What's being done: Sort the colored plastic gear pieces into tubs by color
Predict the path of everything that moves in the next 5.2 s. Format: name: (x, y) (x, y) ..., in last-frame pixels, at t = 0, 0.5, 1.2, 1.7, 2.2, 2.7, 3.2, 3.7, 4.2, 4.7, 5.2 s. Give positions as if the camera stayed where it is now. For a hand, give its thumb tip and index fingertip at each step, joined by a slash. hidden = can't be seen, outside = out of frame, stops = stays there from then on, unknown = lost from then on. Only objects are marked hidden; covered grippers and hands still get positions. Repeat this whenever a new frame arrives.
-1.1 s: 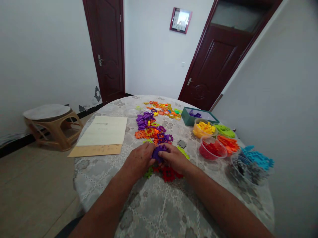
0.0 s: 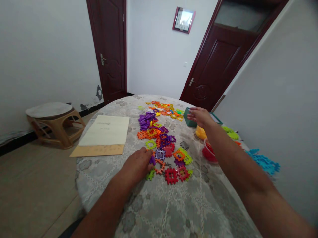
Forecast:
stack of purple gear pieces: (153, 159) (155, 156) (149, 148) (148, 148) (149, 148) stops
gray gear piece: (167, 166) hidden hidden (166, 164) (168, 166) (193, 143) (184, 143) (185, 142) (226, 149) (258, 165) hidden
gray gear piece: (185, 145) (185, 145) (185, 145) (185, 145) (185, 145) (185, 145) (181, 145) (183, 144) (224, 152) (257, 168) hidden
left hand: (150, 167)/(153, 160) (152, 159)/(152, 158) (150, 149)/(151, 144) (149, 149)/(151, 143) (150, 149)/(152, 143) (153, 150)/(155, 142) (153, 152)/(155, 144) (154, 150)/(153, 143) (154, 150)/(153, 144) (153, 150)/(152, 143) (153, 152)/(153, 146)
right hand: (189, 112)/(189, 110) (161, 161)/(157, 151) (163, 168)/(167, 165) (164, 169)/(167, 165) (165, 172)/(166, 165) (191, 143)/(191, 143) (183, 144)/(186, 140) (183, 144)/(186, 141) (224, 152)/(223, 145) (260, 160)/(262, 155) (252, 156)/(252, 154)

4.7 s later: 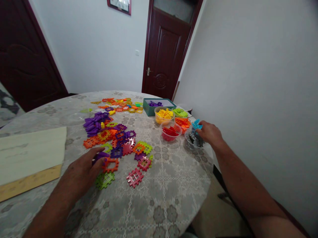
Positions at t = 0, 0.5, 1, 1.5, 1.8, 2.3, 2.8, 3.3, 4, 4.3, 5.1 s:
stack of purple gear pieces: (101, 157) (101, 158) (103, 157) (101, 159) (103, 158) (104, 159) (103, 159) (108, 160) (92, 156) (96, 156) (94, 158)
red gear piece: (144, 163) (144, 163) (144, 163) (144, 168) (143, 168) (139, 174) (133, 182) stops
purple solid gear piece: (140, 157) (140, 157) (140, 157) (140, 157) (140, 157) (134, 163) (133, 164) (114, 163) hidden hidden hidden
left hand: (103, 157)/(104, 150) (102, 160)/(104, 153) (103, 159)/(107, 153) (101, 161)/(105, 156) (104, 160)/(109, 157) (104, 161)/(109, 154) (102, 162)/(106, 152) (111, 162)/(116, 153) (95, 153)/(93, 148) (103, 156)/(100, 149) (97, 157)/(96, 149)
right hand: (198, 129)/(199, 125) (193, 128)/(194, 126) (146, 159)/(137, 162) (147, 159)/(142, 161) (145, 157)/(143, 160) (140, 161)/(135, 157) (133, 167)/(133, 162) (112, 164)/(116, 161) (123, 147)/(119, 147) (109, 156)/(103, 156) (128, 141)/(126, 137)

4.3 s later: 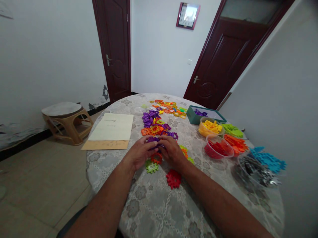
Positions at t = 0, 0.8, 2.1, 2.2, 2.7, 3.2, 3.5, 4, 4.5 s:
purple lattice gear piece: (163, 148) (163, 148) (162, 149) (162, 149) (163, 150) (154, 143) hidden hidden hidden
purple frame gear piece: hidden (172, 137) (171, 136) (171, 136) (171, 136) (171, 136) (173, 136) (175, 136) (165, 133)
left hand: (158, 143)/(156, 137) (153, 142)/(152, 136) (155, 139)/(155, 136) (153, 139)/(153, 134) (149, 139)/(148, 134) (159, 142)/(156, 138) (155, 143)/(153, 137) stops
right hand: (161, 146)/(157, 143) (171, 139)/(170, 134) (162, 148)/(160, 145) (162, 150)/(161, 146) (161, 154)/(162, 149) (157, 148)/(156, 140) (172, 133)/(169, 127) (177, 135)/(177, 135) (168, 132)/(170, 134)

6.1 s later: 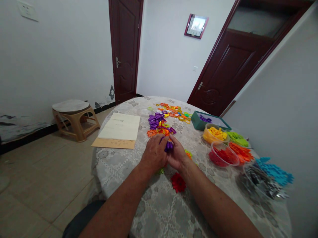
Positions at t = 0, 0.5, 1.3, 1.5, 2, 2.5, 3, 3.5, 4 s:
stack of purple gear pieces: (168, 145) (171, 149) (210, 116) (208, 117) hidden hidden hidden hidden hidden
orange ring gear piece: (186, 156) (186, 156) (186, 156) (186, 156) (186, 156) (186, 156) (186, 156) (193, 151) (193, 155)
left hand: (164, 150)/(170, 138) (166, 155)/(171, 131) (158, 143)/(159, 136) (158, 143)/(160, 136) (158, 142)/(160, 136) (155, 143)/(158, 139) (156, 143)/(158, 140) (154, 141)/(155, 140) (156, 144)/(156, 142)
right hand: (167, 135)/(164, 138) (168, 141)/(167, 138) (213, 111)/(215, 110) (214, 110)/(215, 110) (203, 113)/(204, 110) (194, 160)/(191, 153) (191, 159)/(190, 157) (196, 152)/(193, 153) (197, 154)/(192, 154)

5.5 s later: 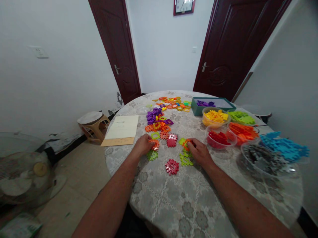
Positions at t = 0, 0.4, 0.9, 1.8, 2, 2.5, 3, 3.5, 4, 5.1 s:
red lattice gear piece: (172, 167) (172, 167) (172, 167) (172, 167) (172, 167) (172, 167) (172, 167) (172, 167) (172, 167) (171, 154)
red gear piece: (172, 165) (172, 165) (172, 165) (172, 165) (172, 165) (172, 165) (172, 165) (172, 165) (172, 165) (172, 153)
red square gear pieces: (172, 139) (172, 139) (172, 139) (172, 139) (172, 139) (172, 139) (172, 139) (172, 140) (174, 140) (191, 144)
orange frame gear piece: (155, 145) (166, 138) (178, 144) (177, 145) (188, 141) (242, 120) hidden hidden hidden hidden
orange solid gear piece: (153, 143) (164, 136) (177, 143) (177, 145) (187, 141) (242, 121) hidden hidden hidden hidden
orange ring gear piece: (187, 144) (187, 141) (180, 144) (178, 144) (188, 140) (243, 120) hidden hidden hidden hidden
left hand: (153, 143)/(151, 141) (165, 137)/(162, 136) (177, 141)/(176, 138) (177, 145)/(178, 134) (173, 140)/(173, 133) (147, 128)/(146, 125) (144, 128)/(143, 126) (149, 131)/(150, 128) (157, 134)/(159, 132) (173, 160)/(177, 148)
right hand: (188, 143)/(186, 142) (187, 141)/(184, 140) (181, 142)/(179, 143) (180, 148)/(180, 144) (192, 143)/(191, 139) (244, 119)/(242, 118) (252, 123)/(246, 122) (174, 141)/(174, 132) (170, 142)/(171, 141) (188, 139)/(190, 141)

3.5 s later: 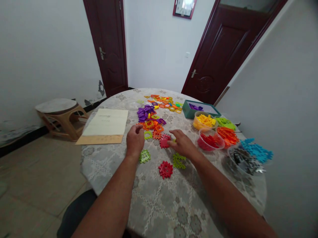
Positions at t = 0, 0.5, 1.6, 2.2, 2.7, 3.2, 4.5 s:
red lattice gear piece: (165, 170) (165, 170) (166, 156) (168, 142) (175, 149) (210, 134) hidden
red gear piece: (165, 169) (165, 169) (166, 155) (168, 142) (176, 148) (210, 133) hidden
red square gear pieces: (165, 141) (167, 141) (184, 146) (179, 148) (177, 149) (210, 134) hidden
left hand: (142, 129)/(143, 127) (151, 134)/(153, 132) (168, 162)/(172, 150) (168, 141)/(168, 140) (173, 145)/(172, 148) (153, 129)/(150, 129) (154, 140)/(158, 132)
right hand: (168, 142)/(168, 132) (164, 143)/(164, 142) (185, 141)/(184, 143) (181, 148)/(179, 144) (176, 153)/(178, 142) (211, 134)/(212, 129) (166, 141)/(165, 134)

